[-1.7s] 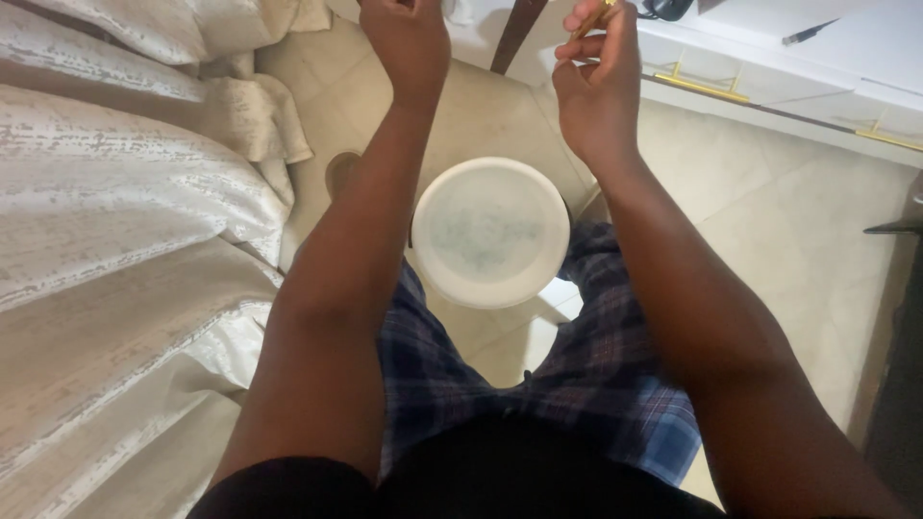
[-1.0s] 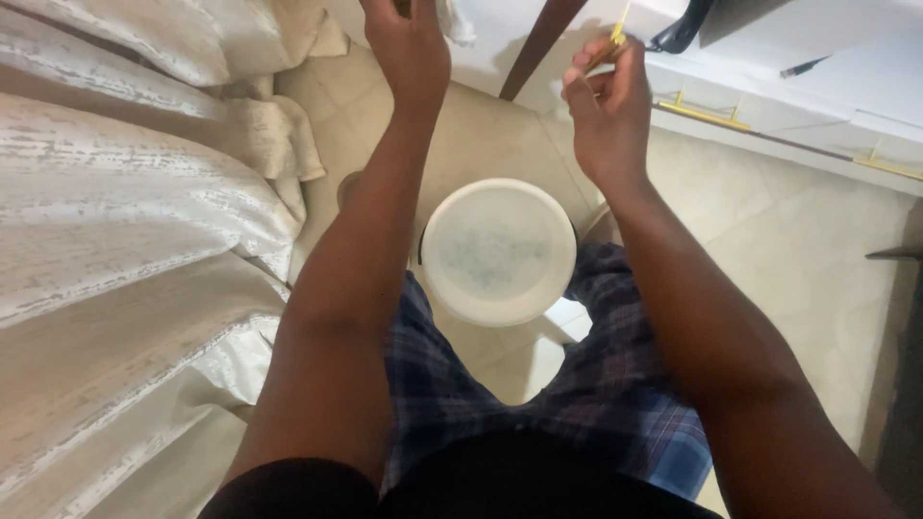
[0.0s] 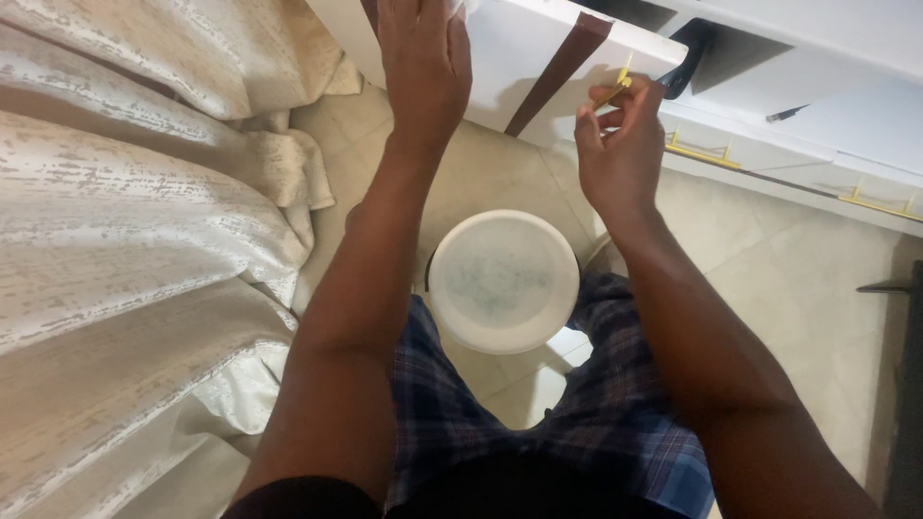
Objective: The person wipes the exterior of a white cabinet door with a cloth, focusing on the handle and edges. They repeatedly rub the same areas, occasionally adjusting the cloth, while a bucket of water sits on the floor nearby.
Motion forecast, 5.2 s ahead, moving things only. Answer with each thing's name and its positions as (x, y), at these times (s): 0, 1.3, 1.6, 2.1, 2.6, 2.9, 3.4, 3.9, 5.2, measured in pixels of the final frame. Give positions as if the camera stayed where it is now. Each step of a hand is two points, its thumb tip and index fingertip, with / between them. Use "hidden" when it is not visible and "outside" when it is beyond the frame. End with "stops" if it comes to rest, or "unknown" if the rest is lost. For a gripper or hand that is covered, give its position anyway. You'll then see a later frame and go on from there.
white cleaning cloth: (459, 7) outside outside outside outside outside hidden hidden outside
white cabinet door with brown stripes and gold handle: (512, 61) (483, 58) (449, 51) (434, 56) (439, 55) (438, 55) (434, 50) (438, 58) (452, 58)
left hand: (458, 16)/outside (434, 31)/outside (319, 8)/outside outside outside outside outside outside outside
right hand: (582, 109)/(613, 86) (508, 81)/outside (507, 77)/outside (485, 76)/(511, 14) (482, 82)/(517, 13) (481, 78)/(516, 12) (479, 82)/(511, 11) (478, 82)/(511, 14) (437, 98)/outside

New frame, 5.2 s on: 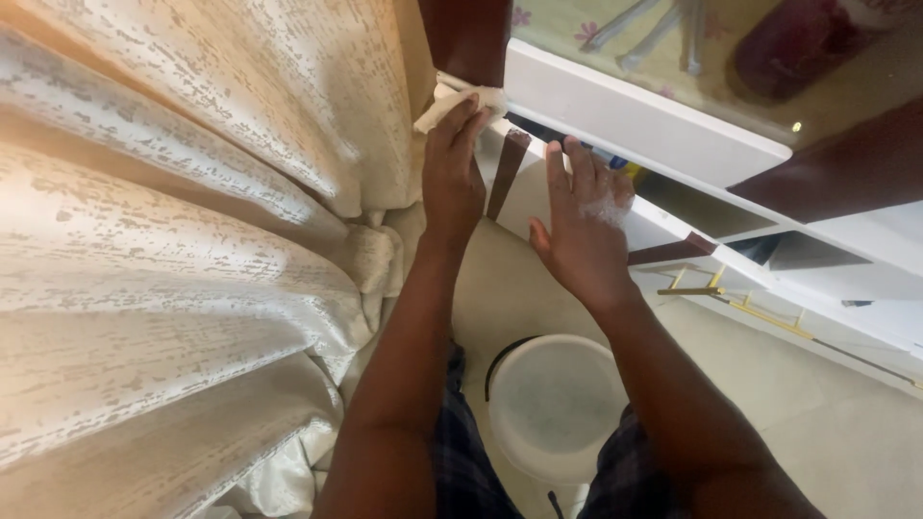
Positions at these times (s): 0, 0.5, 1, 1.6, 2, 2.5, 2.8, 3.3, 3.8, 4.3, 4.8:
white cleaning cloth: (464, 107) (450, 92) (432, 143) (425, 101) (439, 95) (459, 99) (451, 99) (483, 113) (435, 96) (484, 138) (417, 105)
white cabinet door with brown stripes and gold handle: (555, 202) (546, 200) (543, 202) (537, 207) stops
left hand: (466, 135)/(478, 107) (441, 127)/(450, 84) (411, 135)/(418, 118) (432, 103)/(420, 79) (445, 100)/(440, 74) (450, 110)/(461, 83) (449, 106)/(461, 86) (472, 121)/(480, 95) (441, 96)/(438, 73) (483, 142)/(487, 114) (423, 96)/(418, 99)
right hand: (533, 225)/(556, 146) (529, 225)/(552, 146) (528, 224)/(552, 146) (519, 235)/(548, 158) stops

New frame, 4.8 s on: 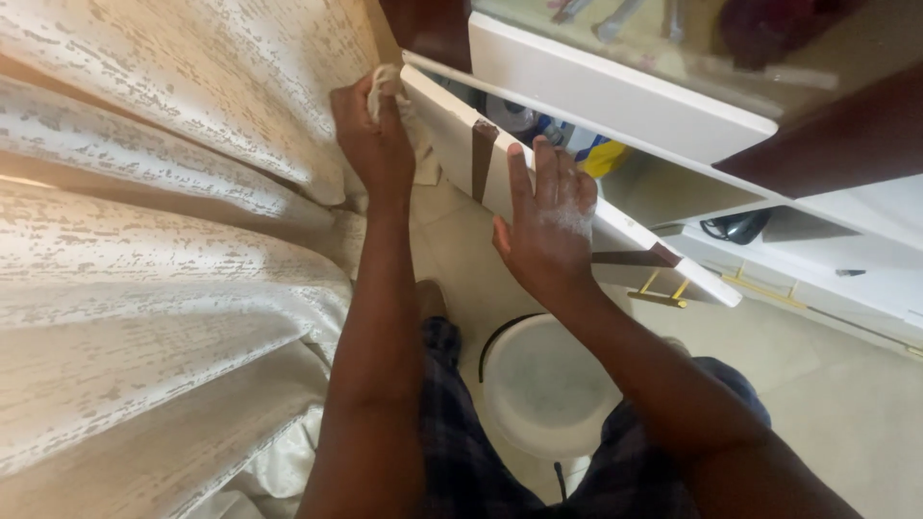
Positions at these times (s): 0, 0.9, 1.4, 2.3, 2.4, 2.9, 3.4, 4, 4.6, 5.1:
white cleaning cloth: (385, 91) (391, 84) (416, 109) (404, 104) (426, 119) (445, 120) (481, 128) (459, 111) (521, 158) (502, 198)
left hand: (391, 82)/(387, 84) (398, 76)/(391, 71) (441, 119)/(416, 105) (411, 108)/(387, 85) (434, 122)/(410, 103) (462, 136)/(446, 112) (486, 149)/(482, 123) (468, 135)/(465, 106) (512, 175)/(522, 155) (477, 151)/(491, 148)
right hand: (497, 225)/(518, 146) (496, 226)/(515, 149) (502, 217)/(520, 144) (528, 211)/(523, 147) (531, 206)/(523, 147) (543, 205)/(521, 149) (542, 200)/(521, 148) (544, 194)/(526, 150) (541, 188)/(536, 145) (515, 189)/(522, 145)

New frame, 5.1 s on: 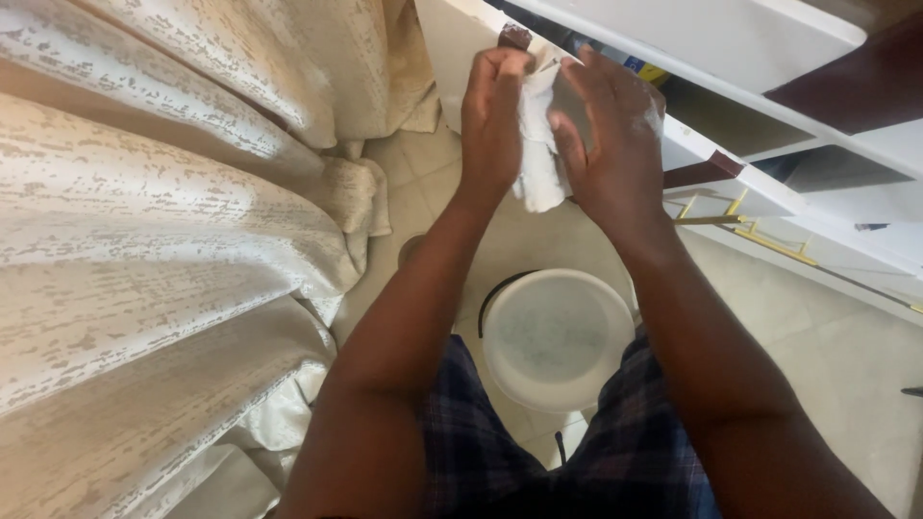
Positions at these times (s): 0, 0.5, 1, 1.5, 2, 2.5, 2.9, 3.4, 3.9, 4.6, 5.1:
white cleaning cloth: (538, 133) (523, 105) (517, 83) (508, 73) (558, 84) (545, 98) (547, 99) (545, 69) (571, 98) (594, 122) (514, 68)
white cabinet door with brown stripes and gold handle: (565, 121) (559, 117) (555, 119) (555, 114) (568, 119) (568, 118) (572, 117) (582, 109) (612, 126) (626, 125) (588, 118)
left hand: (514, 74)/(529, 72) (514, 52)/(511, 53) (527, 46)/(508, 48) (508, 35)/(495, 33) (572, 82)/(559, 63) (568, 95)/(521, 37) (566, 94)/(538, 47) (539, 38)/(523, 29) (570, 43)/(557, 43) (594, 103)/(576, 97) (498, 39)/(489, 41)
right hand: (555, 121)/(571, 66) (561, 126)/(562, 72) (565, 137)/(564, 92) (562, 135)/(563, 98) (577, 132)/(579, 102) (581, 130)/(582, 91) (581, 131)/(580, 93) (593, 134)/(590, 100) (667, 108)/(663, 69) (665, 98)/(669, 62) (642, 94)/(644, 71)

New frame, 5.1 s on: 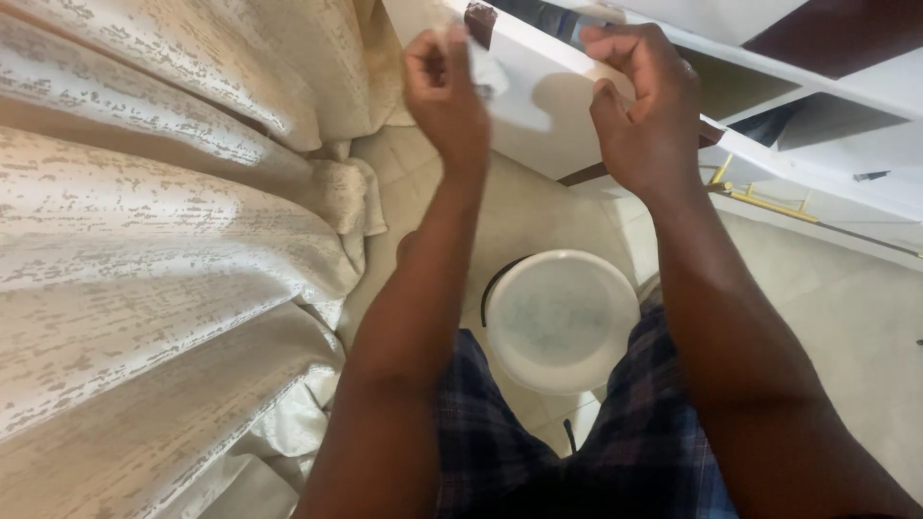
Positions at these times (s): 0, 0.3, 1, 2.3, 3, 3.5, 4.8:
white cleaning cloth: (476, 65) (517, 74) (457, 39) (421, 50) (462, 87) (532, 73) (623, 125)
white cabinet door with brown stripes and gold handle: (551, 110) (557, 113) (543, 110) (539, 108) (544, 101) (569, 84) (596, 130)
left hand: (454, 38)/(448, 40) (524, 76)/(508, 66) (458, 51)/(442, 19) (418, 45)/(386, 27) (465, 97)/(432, 82) (532, 81)/(497, 62) (619, 142)/(603, 120)
right hand: (603, 80)/(600, 56) (601, 86)/(592, 64) (604, 97)/(592, 72) (599, 111)/(585, 80) (601, 112)/(587, 72) (622, 98)/(601, 77) (697, 115)/(675, 100)

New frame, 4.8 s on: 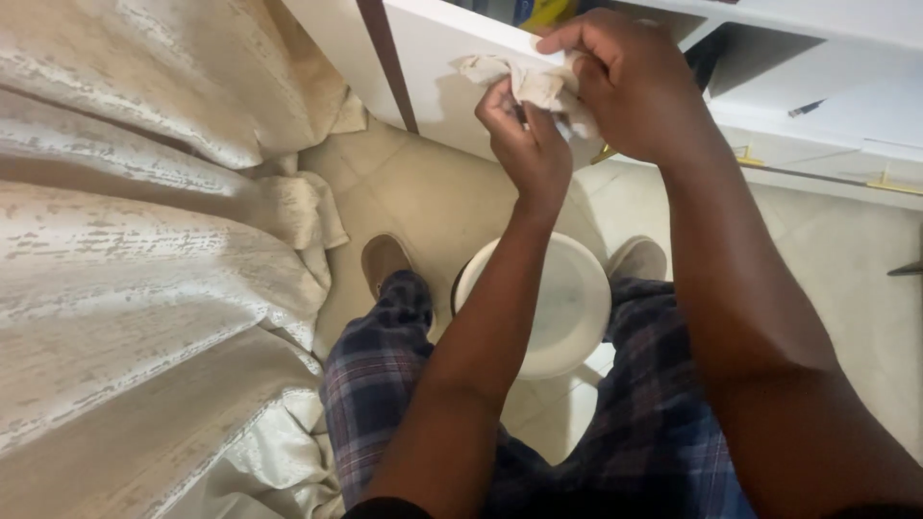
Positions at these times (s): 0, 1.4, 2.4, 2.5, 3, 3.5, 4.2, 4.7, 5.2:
white cleaning cloth: (528, 84) (542, 132) (489, 144) (487, 139) (427, 103) (367, 31) (333, 19) (385, 115) (355, 91)
white cabinet door with brown stripes and gold handle: (483, 87) (504, 82) (485, 84) (481, 80) (457, 79) (455, 81) (449, 79) stops
left hand: (527, 102)/(509, 82) (542, 152)/(545, 137) (469, 138)/(464, 133) (475, 137)/(470, 133) (412, 104)/(408, 100) (373, 43)/(355, 32) (329, 27)/(305, 13) (374, 116)/(360, 108) (382, 96)/(353, 88)
right hand: (578, 54)/(552, 42) (585, 73)/(560, 49) (549, 80)/(554, 51) (541, 84)/(551, 42) (501, 110)/(505, 20) (505, 103)/(509, 23) (498, 111)/(509, 8) stops

